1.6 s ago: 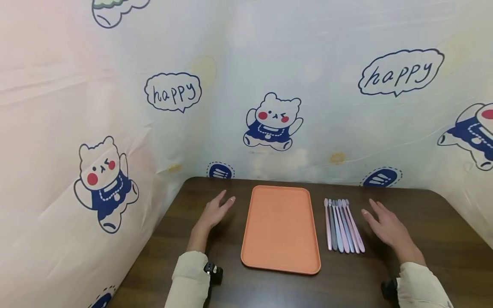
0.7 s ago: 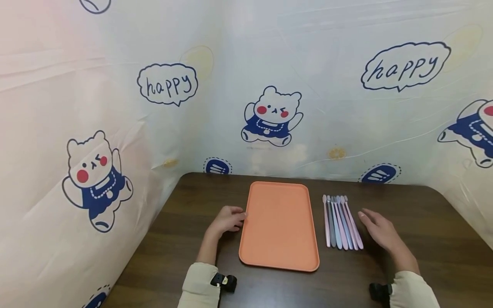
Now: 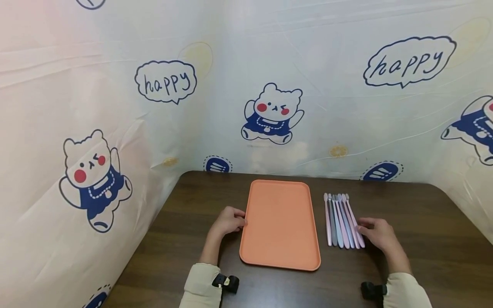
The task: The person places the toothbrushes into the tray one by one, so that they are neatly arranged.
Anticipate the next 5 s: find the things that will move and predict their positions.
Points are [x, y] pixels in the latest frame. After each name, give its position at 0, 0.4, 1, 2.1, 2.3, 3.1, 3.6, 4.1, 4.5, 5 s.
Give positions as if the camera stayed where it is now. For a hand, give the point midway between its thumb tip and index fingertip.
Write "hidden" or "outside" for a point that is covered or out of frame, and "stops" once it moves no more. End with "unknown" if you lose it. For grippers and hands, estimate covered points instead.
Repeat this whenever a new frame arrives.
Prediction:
lavender toothbrush: [355, 222] [355, 222] [354, 221] [356, 221] [357, 223] [357, 220] [354, 217] [347, 213] [335, 212] [321, 211]
right hand: [353, 224] [352, 225] [353, 226] [352, 228] [352, 228] [352, 224] [349, 220] [341, 217] [331, 216] [316, 215]

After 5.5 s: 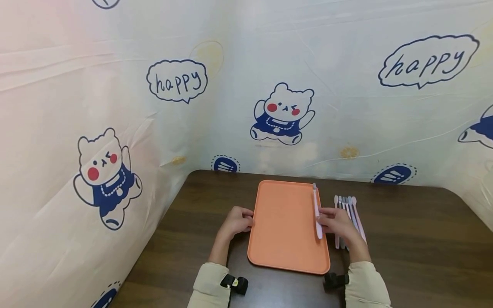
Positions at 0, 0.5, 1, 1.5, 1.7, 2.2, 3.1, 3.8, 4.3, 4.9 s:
lavender toothbrush: [317, 211] [303, 213] [290, 213] [281, 213] [278, 213] stops
right hand: [312, 215] [297, 216] [284, 216] [273, 217] [271, 216] [268, 216] [268, 217] [269, 219] [272, 218] [287, 213]

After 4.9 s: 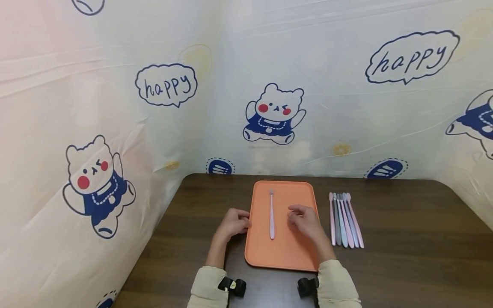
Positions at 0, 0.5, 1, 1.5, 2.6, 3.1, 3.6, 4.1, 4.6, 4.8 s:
right hand: [283, 213] [294, 212] [304, 210] [314, 207] [343, 210] [353, 215] [355, 220] [355, 224] stops

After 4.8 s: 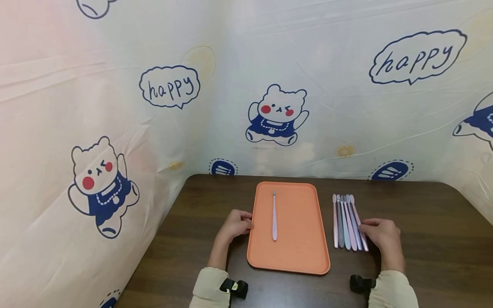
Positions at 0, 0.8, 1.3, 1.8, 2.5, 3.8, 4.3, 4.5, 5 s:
pink toothbrush: [359, 222] [361, 227] [362, 226] [363, 224] [356, 221] [341, 216] [333, 216] [330, 215] [325, 216]
right hand: [356, 226] [355, 229] [357, 227] [356, 227] [348, 222] [334, 218] [328, 217] [325, 217] [321, 217]

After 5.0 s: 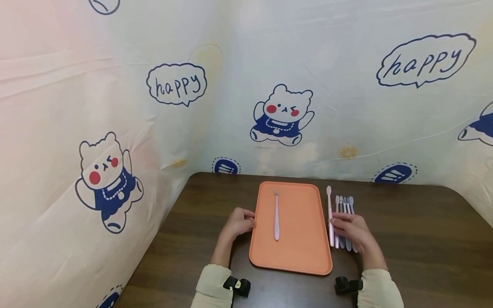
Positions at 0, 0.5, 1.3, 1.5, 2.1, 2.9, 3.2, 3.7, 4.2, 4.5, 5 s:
pink toothbrush: [330, 216] [328, 217] [315, 215] [312, 214] [303, 215] [290, 215] [287, 215] [282, 213] stops
right hand: [324, 218] [322, 218] [310, 216] [307, 216] [297, 216] [284, 217] [280, 216] stops

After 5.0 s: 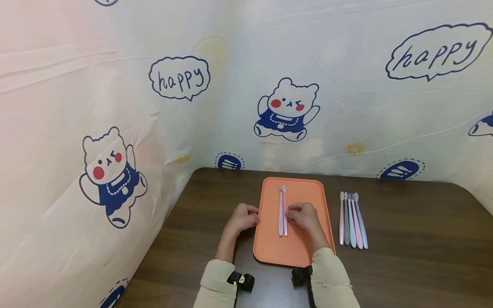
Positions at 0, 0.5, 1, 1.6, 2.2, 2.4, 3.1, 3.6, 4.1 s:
right hand: [280, 212] [285, 212] [289, 210] [302, 208] [306, 210] [306, 210] [311, 208] [320, 207] [332, 206]

